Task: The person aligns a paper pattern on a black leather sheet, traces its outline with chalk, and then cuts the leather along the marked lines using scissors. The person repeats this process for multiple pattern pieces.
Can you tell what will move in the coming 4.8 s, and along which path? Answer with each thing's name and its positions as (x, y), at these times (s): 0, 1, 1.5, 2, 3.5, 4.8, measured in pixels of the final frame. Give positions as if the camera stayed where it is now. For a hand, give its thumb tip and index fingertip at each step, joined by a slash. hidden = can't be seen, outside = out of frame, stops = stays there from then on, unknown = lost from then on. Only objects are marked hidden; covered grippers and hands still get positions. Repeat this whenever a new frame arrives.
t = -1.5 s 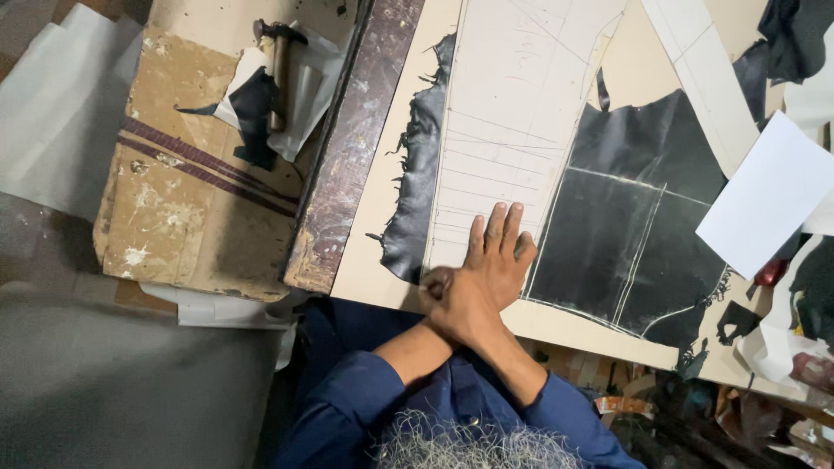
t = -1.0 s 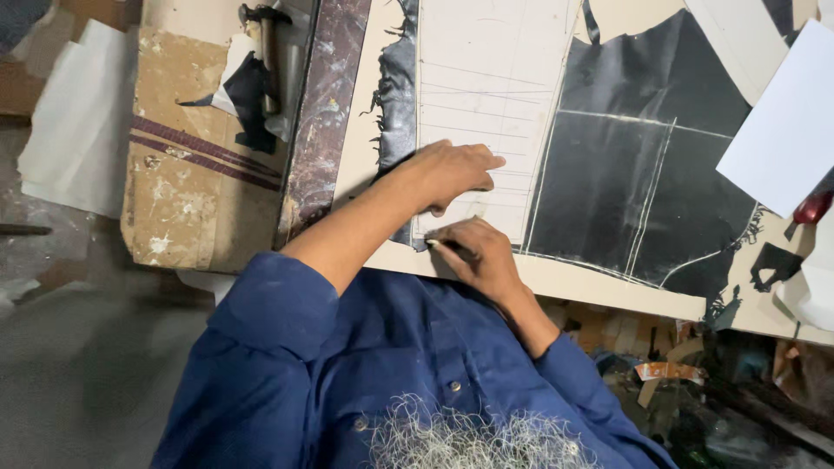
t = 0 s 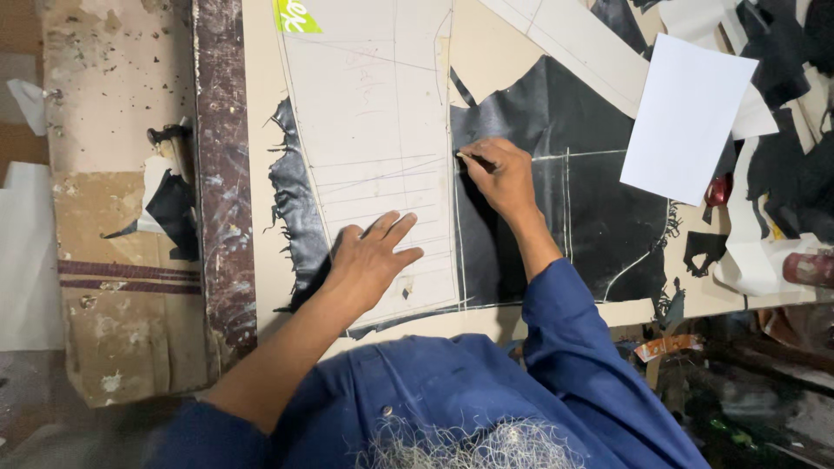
large sleeve pattern with green sticker: (371, 104) (371, 104) (371, 104) (371, 114) (375, 112) (580, 142)
small piece of chalk: (460, 154) (300, 159) (309, 166) (469, 220) hidden hidden
left hand: (387, 264)/(417, 251) (396, 266)/(409, 259) (386, 269)/(399, 258) (329, 246)/(322, 225) (324, 247)/(312, 228) (374, 165)/(348, 107)
right hand: (466, 158)/(466, 148) (315, 171)/(306, 159) (328, 170)/(323, 160) (483, 220)/(472, 211) (444, 194)/(428, 198) (772, 217)/(771, 202)

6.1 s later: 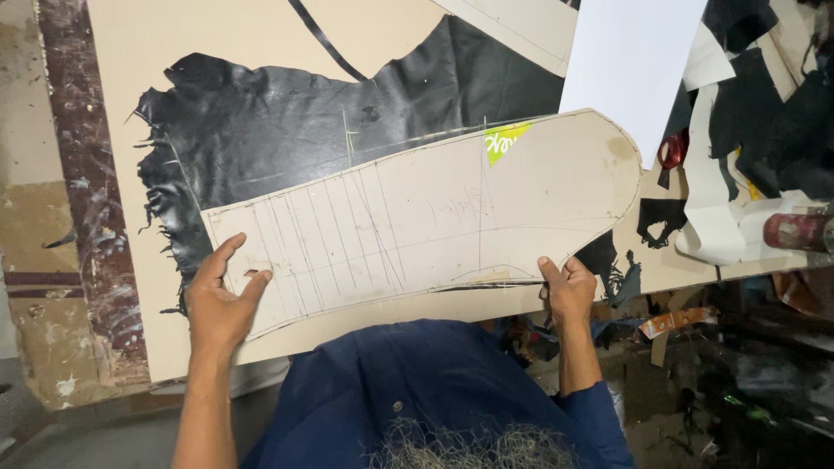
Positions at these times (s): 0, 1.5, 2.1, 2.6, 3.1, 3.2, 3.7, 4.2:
large sleeve pattern with green sticker: (437, 219) (547, 174) (530, 203) (363, 24) outside (215, 3) (162, 64) (167, 132)
long narrow paper pattern strip: (515, 23) (515, 23) (515, 23) (515, 23) (515, 23) (515, 23) outside outside
left hand: (267, 276)/(243, 236) (361, 264)/(356, 234) (321, 276)/(292, 242) (202, 211)/(183, 184) (151, 185)/(97, 158) (164, 194)/(111, 173) (161, 218)/(85, 212) (294, 249)/(263, 227)
right hand: (541, 258)/(543, 262) (630, 217)/(632, 208) (592, 256)/(590, 241) (539, 157)/(538, 133) (616, 196)/(612, 190) (604, 197)/(599, 192) (523, 64)/(548, 0) (552, 11)/(573, 15)

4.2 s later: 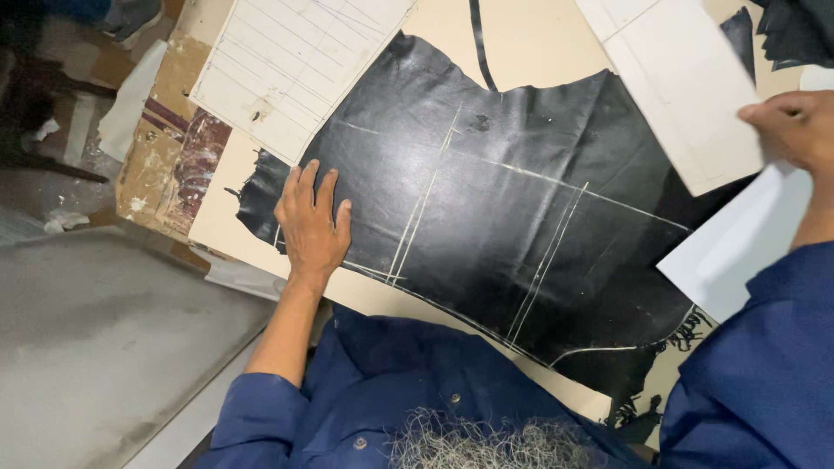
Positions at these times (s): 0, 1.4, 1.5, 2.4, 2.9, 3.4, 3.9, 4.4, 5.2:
large sleeve pattern with green sticker: (306, 52) (316, 38) (287, 15) (277, 26) stops
long narrow paper pattern strip: (658, 59) (467, 203) (466, 204) (306, 200) (328, 202) (309, 201) (286, 192) (263, 172) (247, 170)
small piece of chalk: hidden hidden hidden hidden hidden (421, 371) (434, 233) (441, 138) (445, 163)
left hand: (348, 204)/(334, 171) (229, 52)/(195, 26) outside (355, 221)/(377, 154) (372, 245)/(401, 170) stops
right hand: (722, 121)/(743, 136) (497, 320)/(494, 311) (493, 324)/(490, 312) (361, 315)/(357, 311) (360, 319)/(355, 331) (409, 368)/(418, 354) (423, 236)/(430, 224) (430, 139)/(437, 138) (437, 172)/(439, 159)

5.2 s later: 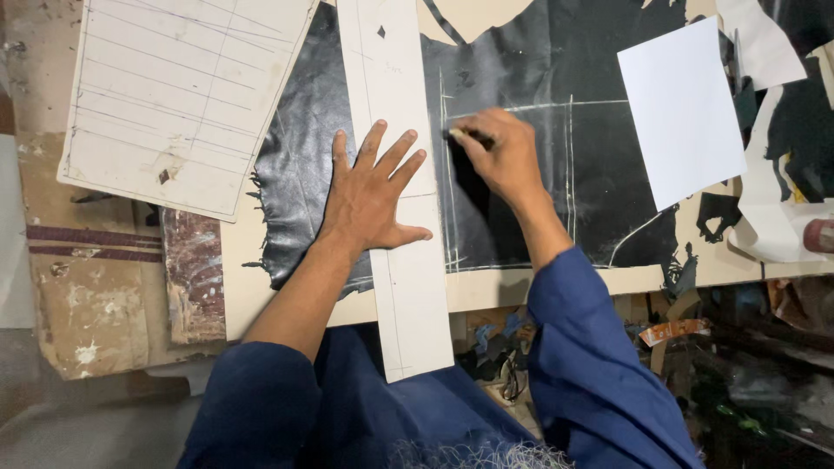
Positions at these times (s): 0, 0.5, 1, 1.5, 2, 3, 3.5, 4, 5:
long narrow paper pattern strip: (401, 193) (370, 181) (448, 170) (563, 210) (466, 206) outside outside hidden hidden
small piece of chalk: (453, 132) (427, 116) (511, 222) hidden hidden (802, 138) (802, 138) hidden hidden
white rectangular paper sheet: (682, 112) (682, 112) (682, 112) (682, 112) (733, 97) outside outside hidden hidden
red-handled scissors: hidden hidden hidden hidden hidden (752, 102) (713, 228) (563, 357) (565, 305)
large black leather sheet: (521, 104) (521, 104) (521, 104) (521, 104) (521, 104) (521, 104) (509, 148) (501, 162) (496, 158)
left hand: (425, 239)/(419, 154) (426, 237)/(419, 153) (429, 236)/(423, 152) (432, 241)/(424, 162) (416, 311)/(390, 315) (705, 138)/(687, 111) (556, 259)/(563, 242) (550, 259)/(554, 252) (551, 258)/(556, 254)
right hand: (460, 141)/(459, 127) (435, 117)/(431, 112) (515, 222)/(513, 209) (710, 196)/(730, 207) (721, 150)/(729, 143) (730, 138)/(730, 143) (713, 273)/(701, 271) (574, 385)/(569, 396) (555, 333)/(565, 348)

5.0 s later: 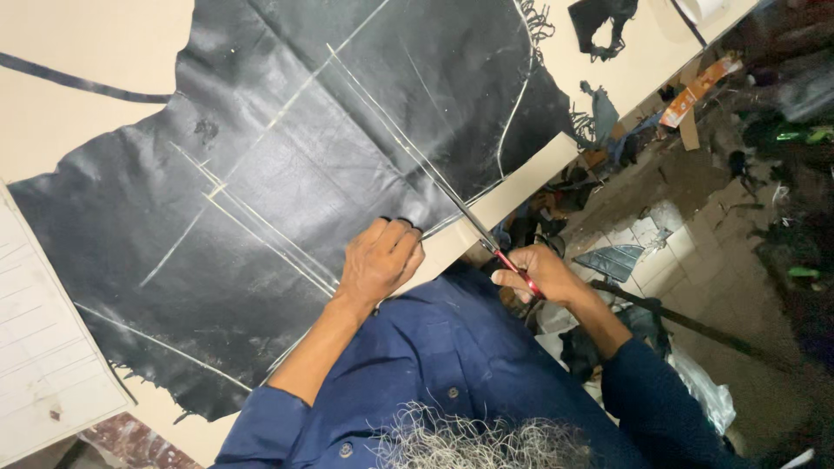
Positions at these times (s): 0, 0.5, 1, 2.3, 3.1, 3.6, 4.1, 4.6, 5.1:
red-handled scissors: (489, 241) (464, 212) (450, 194) (479, 255) (519, 220) (499, 226) (488, 188) (506, 154) (525, 126)
large black leather sheet: (300, 182) (299, 180) (304, 181) (293, 148) (292, 128) (295, 127) (299, 122) stops
left hand: (419, 241)/(416, 238) (416, 242)/(414, 238) (414, 242)/(413, 238) (370, 229)/(382, 199) (472, 209)/(471, 168) (469, 185)/(473, 169) (468, 178)/(473, 165) stops
right hand: (491, 276)/(510, 283) (468, 250)/(478, 256) (444, 223)/(466, 237) (484, 292)/(493, 310) (512, 249)/(518, 268) (483, 249)/(486, 274) (476, 199)/(466, 226) (498, 161)/(483, 198) (517, 136)/(510, 172)

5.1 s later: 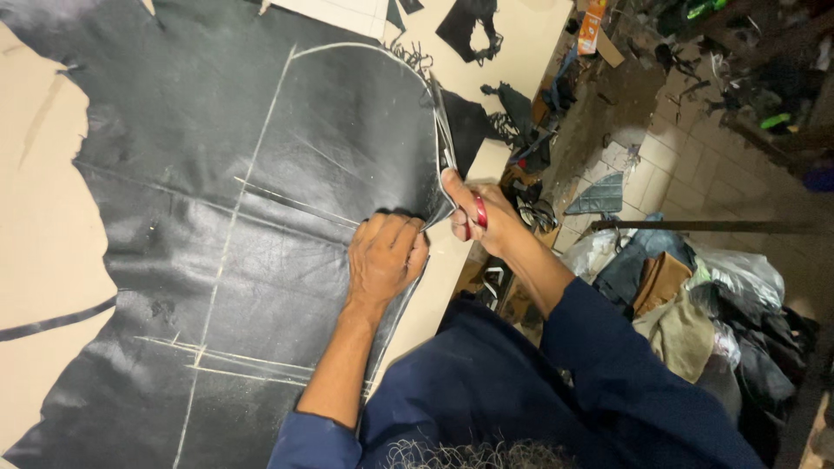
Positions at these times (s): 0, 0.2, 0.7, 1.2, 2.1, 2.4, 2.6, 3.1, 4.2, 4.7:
red-handled scissors: (451, 163) (458, 166) (465, 162) (463, 140) (460, 97) (447, 75) (437, 71) (420, 36) (393, 33) (582, 172)
large black leather sheet: (241, 254) (237, 262) (314, 176) (320, 178) (253, 228) (251, 214) (250, 215) (249, 205) (286, 108) hidden
left hand: (419, 234)/(421, 223) (419, 235)/(420, 226) (431, 247)/(427, 232) (458, 155)/(439, 147) (432, 137)/(426, 134) (429, 137)/(427, 133) (428, 135)/(425, 131) (432, 135)/(427, 129) (455, 136)/(443, 127) unknown
right hand: (448, 176)/(458, 208) (452, 184)/(471, 208) (459, 188)/(476, 201) (522, 143)/(499, 155) (470, 113)/(495, 125) (461, 91)/(488, 103) (453, 88)/(483, 91) (441, 57)/(474, 41) (435, 70)/(427, 45) (599, 213)/(604, 216)

